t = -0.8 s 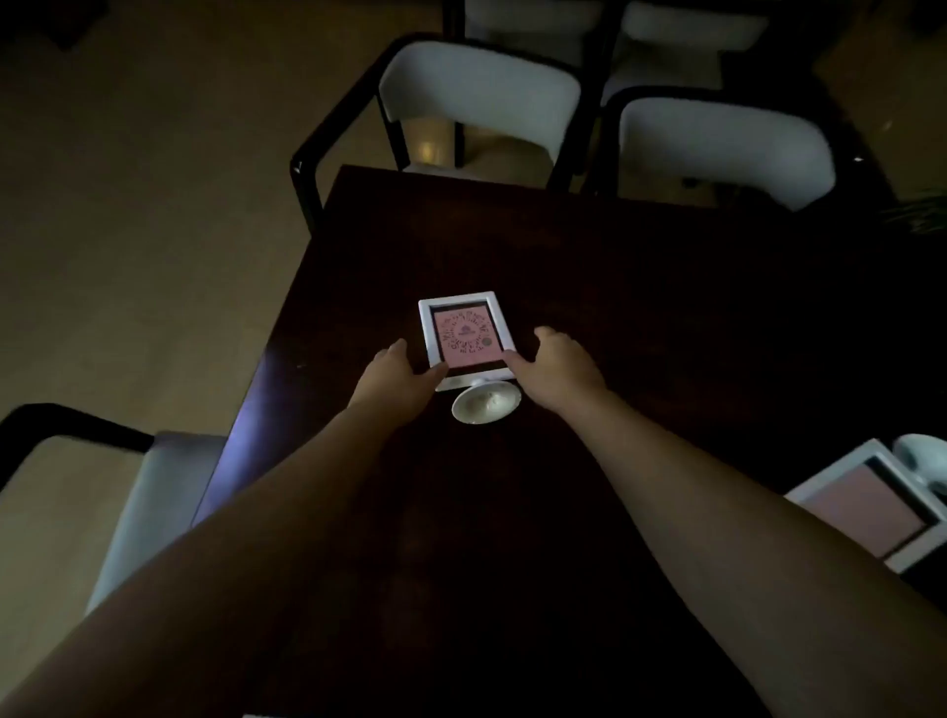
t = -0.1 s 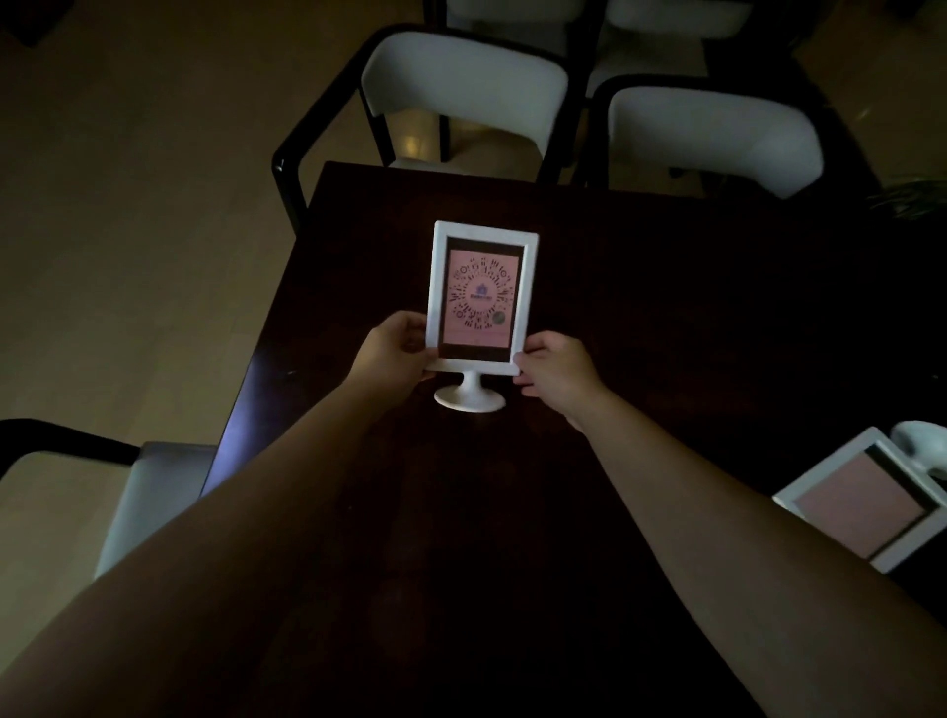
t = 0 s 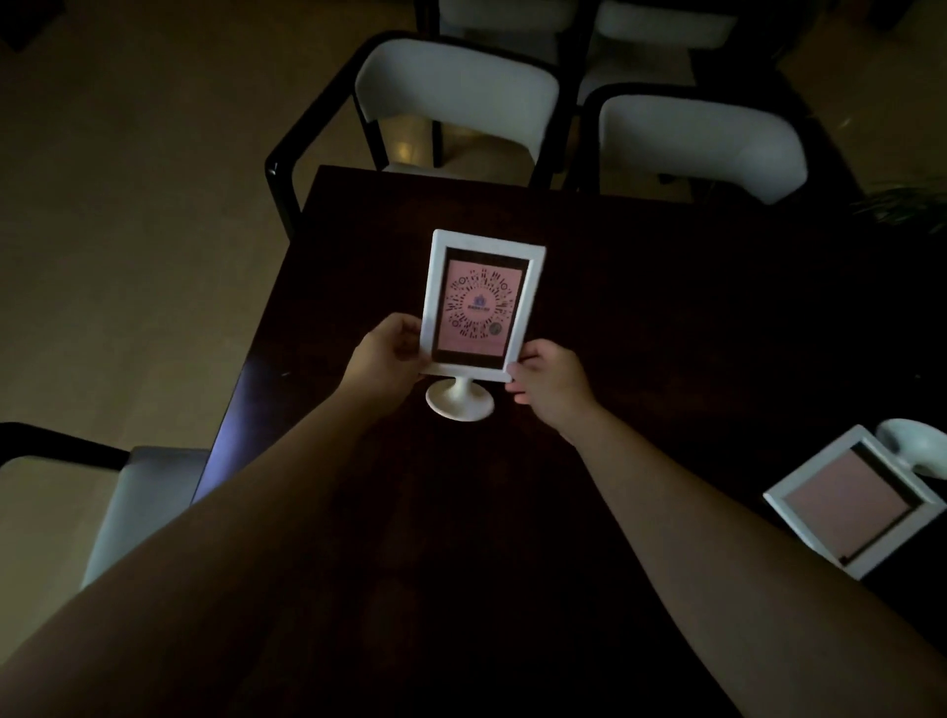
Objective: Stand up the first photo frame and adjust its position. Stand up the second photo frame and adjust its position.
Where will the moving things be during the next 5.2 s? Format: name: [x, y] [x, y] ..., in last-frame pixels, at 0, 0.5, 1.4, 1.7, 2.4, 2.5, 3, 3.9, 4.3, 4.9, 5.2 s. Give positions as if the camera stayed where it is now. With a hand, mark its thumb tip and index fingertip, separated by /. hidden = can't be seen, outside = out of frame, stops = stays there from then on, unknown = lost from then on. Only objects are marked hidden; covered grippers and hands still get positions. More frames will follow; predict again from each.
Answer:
white pedestal photo frame with pink card: [479, 309] [462, 363] [461, 362] [460, 353] [462, 318] [463, 319] [457, 326] stops
white pedestal photo frame with pink and green card: [855, 500] [855, 500] [855, 500] [855, 500] [855, 500] [855, 500] [855, 500] [855, 500] [855, 500] [860, 507] [901, 535]
left hand: [427, 355]/[429, 336] [415, 395]/[413, 377] [467, 503]/[440, 426] [466, 494]/[441, 420] [465, 458]/[440, 389] [463, 463]/[435, 392] [464, 539]/[438, 447] outside [902, 556]/[831, 467] [875, 519]/[801, 467] [929, 537]/[857, 524]
right hand: [513, 365]/[511, 361] [499, 401]/[500, 390] [451, 485]/[470, 434] [450, 475]/[470, 425] [452, 438]/[472, 393] [456, 445]/[476, 396] [553, 550]/[579, 470] outside outside [939, 540]/[931, 515] outside

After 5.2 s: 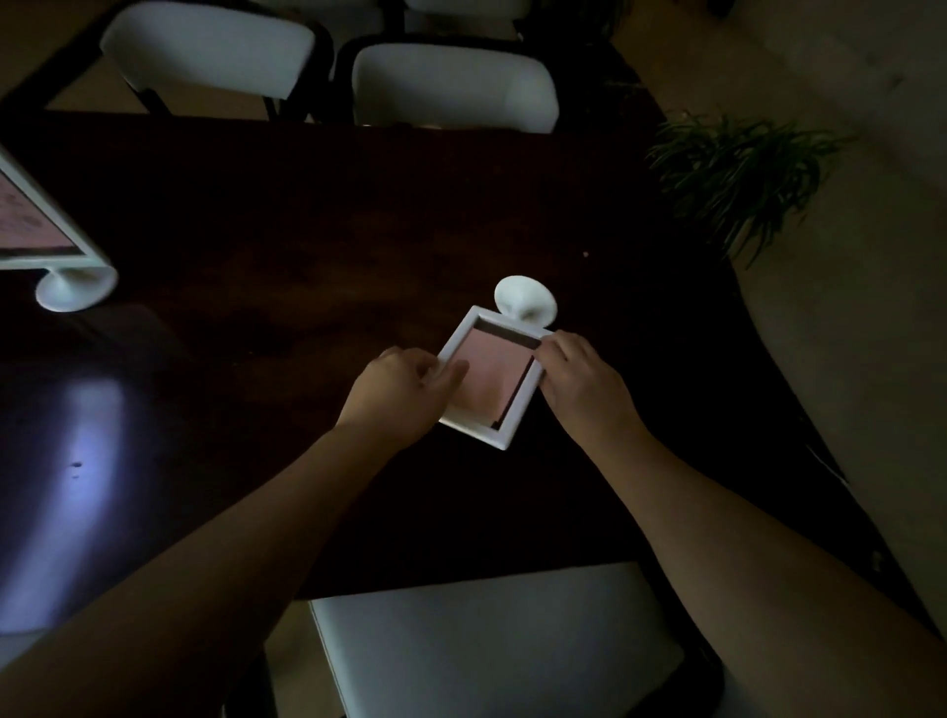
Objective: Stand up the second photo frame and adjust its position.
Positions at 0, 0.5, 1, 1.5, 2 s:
white pedestal photo frame with pink and green card: [490, 375] [507, 310] [507, 300] [505, 301] [513, 280]
left hand: [463, 357]/[444, 369] [453, 252]/[465, 299] [478, 354]/[433, 299] [511, 447]/[479, 371] [509, 418]/[489, 359]
right hand: [551, 378]/[545, 359] [551, 327]/[544, 315] [538, 334]/[540, 321] [523, 426]/[511, 371] [516, 406]/[507, 361]

